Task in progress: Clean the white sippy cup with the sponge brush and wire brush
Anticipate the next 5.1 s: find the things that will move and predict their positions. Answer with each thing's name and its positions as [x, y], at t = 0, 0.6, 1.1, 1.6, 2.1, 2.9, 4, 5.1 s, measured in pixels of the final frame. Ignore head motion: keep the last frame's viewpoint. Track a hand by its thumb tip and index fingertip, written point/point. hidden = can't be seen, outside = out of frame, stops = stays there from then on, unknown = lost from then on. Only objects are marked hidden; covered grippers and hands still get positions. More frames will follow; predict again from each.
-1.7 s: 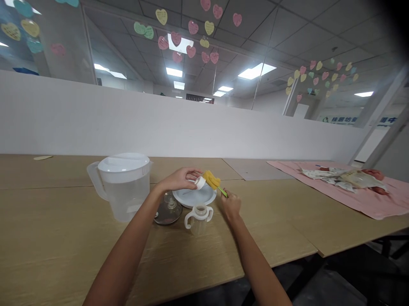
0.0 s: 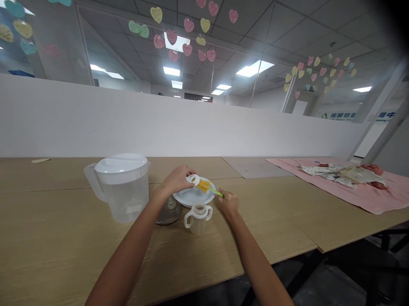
white screw collar ring: [194, 179] [197, 178] [196, 180] [202, 183] [177, 177] [167, 200] [168, 203] hidden
left hand: [194, 184]/[197, 177] [197, 182]/[199, 174] [195, 184]/[198, 175] [198, 189]/[203, 178] [178, 182]/[179, 174] [167, 202]/[165, 201] [174, 201]/[168, 201] unknown

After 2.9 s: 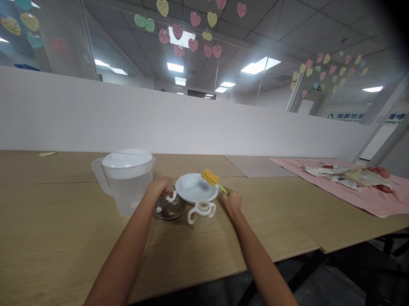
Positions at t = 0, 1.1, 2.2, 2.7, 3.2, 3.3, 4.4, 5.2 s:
clear sippy cup with white handles: [202, 214] [202, 214] [202, 214] [202, 214] [207, 215] [209, 216] [190, 173] [189, 177]

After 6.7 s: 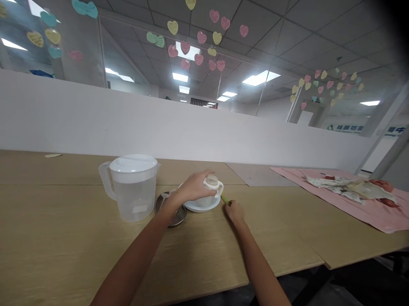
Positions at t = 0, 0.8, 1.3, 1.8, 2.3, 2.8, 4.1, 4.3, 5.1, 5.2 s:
clear sippy cup with white handles: [208, 189] [206, 224] stops
thin wire brush: [198, 192] [198, 192] [198, 192] [198, 192] [199, 182] [223, 155] [217, 156] [212, 157] [204, 162] [203, 160]
clear spout with weighted straw: [164, 201] [164, 201] [164, 201] [164, 201] [190, 168] [198, 170] stops
left hand: [215, 192]/[215, 173] [213, 212]/[214, 199] unknown
right hand: [227, 205]/[228, 206] [225, 203]/[226, 206] [222, 187]/[222, 185] [213, 179]/[211, 177] [196, 175]/[198, 183] [228, 148]/[219, 159] [218, 149]/[213, 160] [212, 151]/[207, 160] [202, 160]/[199, 152] [205, 156]/[206, 143]

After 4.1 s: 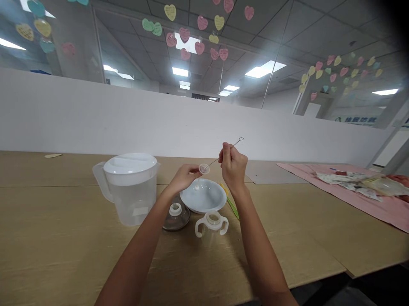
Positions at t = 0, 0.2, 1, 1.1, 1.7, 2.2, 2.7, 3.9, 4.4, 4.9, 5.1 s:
thin wire brush: [224, 153] [218, 155] [209, 161] [208, 158] [206, 160] [208, 165] [215, 160] [225, 152] [229, 161] [196, 200] [196, 200]
clear spout with weighted straw: [203, 171] [203, 170] [204, 171] [206, 170] [204, 170] [207, 166] [209, 168] [212, 167] [200, 170] [204, 175] [206, 173]
left hand: [205, 172]/[205, 176] [206, 172]/[207, 176] [208, 172]/[214, 170] [209, 170]/[213, 169] [209, 171]/[212, 171] [209, 168]/[211, 163] [211, 169]/[214, 168] [214, 170]/[216, 167] [200, 172]/[202, 169] [201, 178]/[203, 177] [203, 176]/[205, 173]
right hand: [225, 146]/[219, 158] [218, 147]/[212, 158] [206, 158]/[202, 149] [210, 154]/[211, 139] [211, 157]/[205, 148] [212, 162]/[206, 163] [218, 152]/[213, 152] [249, 142]/[248, 145] [247, 152]/[248, 153] [220, 179]/[221, 176] [209, 177]/[205, 174]

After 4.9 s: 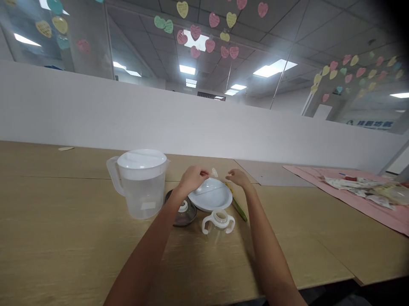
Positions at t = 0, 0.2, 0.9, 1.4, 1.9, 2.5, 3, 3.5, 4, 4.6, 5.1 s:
white screw collar ring: [183, 207] [183, 207] [183, 207] [183, 207] [183, 207] [181, 206] [194, 186] [207, 172] [213, 163] [212, 163] [214, 160]
clear spout with weighted straw: [212, 173] [214, 171] [215, 191] [209, 197] [213, 178] [213, 193] [219, 201] [221, 215] stops
left hand: [208, 176]/[211, 175] [211, 174]/[213, 172] [196, 184]/[192, 185] [190, 186]/[186, 187] [185, 193]/[181, 195] [179, 203]/[180, 202] [193, 179]/[197, 184] [208, 168]/[207, 167] [213, 159]/[212, 160] [211, 159]/[209, 161] [211, 168]/[214, 154]
right hand: [227, 178]/[227, 175] [216, 176]/[212, 173] [219, 194]/[216, 194] [210, 205]/[208, 204] [215, 175]/[212, 177] [216, 193]/[213, 191] [220, 204]/[211, 194] [210, 167]/[208, 167] [215, 158]/[211, 157] [213, 159]/[211, 156] [216, 156]/[215, 153]

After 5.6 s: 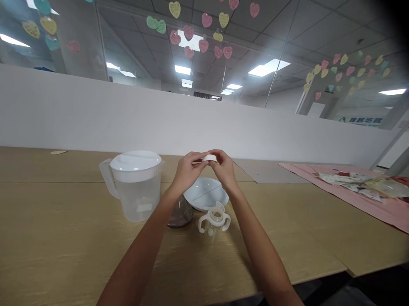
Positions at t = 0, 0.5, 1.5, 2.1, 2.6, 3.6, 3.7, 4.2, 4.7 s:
left hand: [208, 162]/[210, 154] [204, 160]/[204, 152] [202, 159]/[203, 153] [203, 162]/[206, 153] stops
right hand: [209, 160]/[208, 153] [203, 162]/[202, 153] [206, 168]/[201, 154] [205, 162]/[202, 154] [206, 165]/[201, 154] [212, 169]/[204, 155] [212, 167]/[205, 154] [208, 166]/[205, 160] [207, 164]/[204, 160]

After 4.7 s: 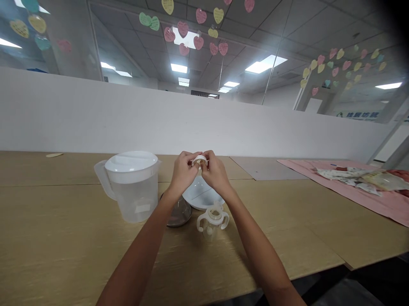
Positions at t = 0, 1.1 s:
left hand: [197, 162]/[203, 153] [213, 165]/[206, 148]
right hand: [204, 163]/[201, 159] [210, 148]/[210, 157]

